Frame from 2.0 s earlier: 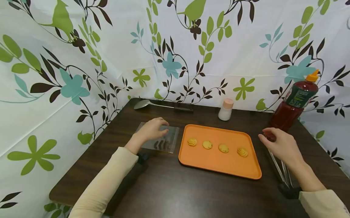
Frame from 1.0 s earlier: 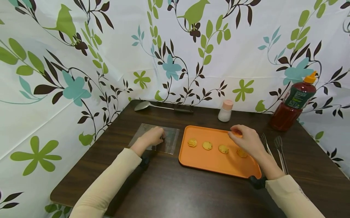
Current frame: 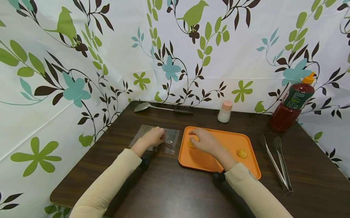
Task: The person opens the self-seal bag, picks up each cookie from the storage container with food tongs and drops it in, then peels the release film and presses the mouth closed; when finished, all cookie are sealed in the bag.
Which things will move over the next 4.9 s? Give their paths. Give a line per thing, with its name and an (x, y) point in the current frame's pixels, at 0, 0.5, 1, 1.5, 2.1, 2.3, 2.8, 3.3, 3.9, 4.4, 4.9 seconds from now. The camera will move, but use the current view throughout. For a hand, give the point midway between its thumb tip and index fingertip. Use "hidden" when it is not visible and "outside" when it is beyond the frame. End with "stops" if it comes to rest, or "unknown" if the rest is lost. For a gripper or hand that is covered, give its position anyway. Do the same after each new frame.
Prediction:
clear self-seal plastic bag: (159, 140) (159, 140) (159, 139) (160, 136) stops
left hand: (162, 143) (162, 142) (161, 140) (162, 134) (160, 132) stops
right hand: (188, 137) (173, 146) (173, 147) (172, 145) (172, 146) (172, 146) (172, 146) (173, 145) (173, 142) (180, 139) (193, 135)

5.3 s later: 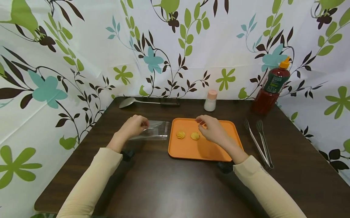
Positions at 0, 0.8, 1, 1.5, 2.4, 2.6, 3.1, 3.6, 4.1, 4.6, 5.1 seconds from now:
metal food tongs: (260, 143) (260, 143) (260, 143) (256, 141) (258, 134) (257, 133) (258, 128) (244, 126) (224, 130) (206, 135) (199, 140)
right hand: (195, 124) (247, 131) (256, 136) (261, 154) (268, 144) (268, 143) (264, 137) (250, 136) (232, 139) (213, 143) (207, 148)

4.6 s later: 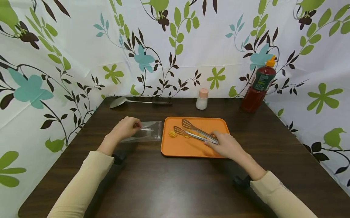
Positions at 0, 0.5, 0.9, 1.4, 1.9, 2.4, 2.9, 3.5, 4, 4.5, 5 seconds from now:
metal food tongs: (198, 133) (190, 139) (188, 138) (185, 139) (188, 140) (189, 140) (183, 140) (174, 138) (170, 138) (164, 137) (159, 137)
round swirled butter cookie: (173, 134) (173, 134) (173, 134) (173, 135) (174, 135) (173, 133) (167, 132) (158, 133) (154, 134) (149, 136) (144, 136)
right hand: (205, 140) (199, 146) (198, 147) (198, 147) (199, 148) (198, 147) (193, 147) (182, 144) (178, 144) (173, 142) (168, 141)

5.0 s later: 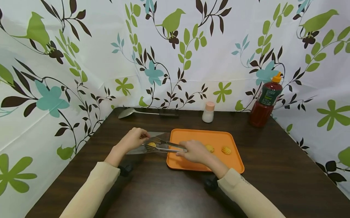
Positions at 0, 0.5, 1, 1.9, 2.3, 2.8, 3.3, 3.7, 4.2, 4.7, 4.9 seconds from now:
metal food tongs: (168, 147) (164, 146) (166, 146) (184, 145) (195, 146) (208, 148) (211, 150) (210, 150) (209, 149) stops
right hand: (175, 151) (171, 151) (173, 150) (192, 153) (204, 154) (218, 156) (221, 158) (221, 159) (220, 159) stops

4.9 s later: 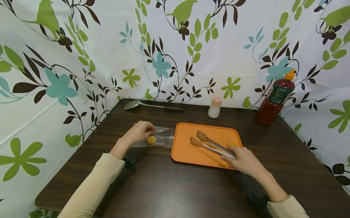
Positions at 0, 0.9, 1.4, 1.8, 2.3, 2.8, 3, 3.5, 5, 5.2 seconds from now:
metal food tongs: (213, 145) (212, 143) (202, 140) (194, 140) (188, 142) (182, 143) (179, 143) (175, 141) (179, 142) (182, 142)
round speckled cookie: (196, 140) (194, 137) (185, 135) (177, 135) (172, 137) (167, 138) (165, 139) (160, 139) (156, 139) (156, 139)
right hand: (224, 155) (221, 153) (211, 150) (202, 149) (196, 150) (189, 150) (187, 149) (182, 147) (187, 148) (190, 149)

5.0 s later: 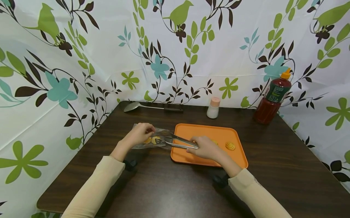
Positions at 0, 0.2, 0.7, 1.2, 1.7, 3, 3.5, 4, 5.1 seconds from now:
metal food tongs: (178, 142) (181, 142) (192, 141) (204, 141) (217, 143) (233, 149) stops
right hand: (186, 148) (189, 149) (200, 150) (213, 150) (226, 151) (243, 157) stops

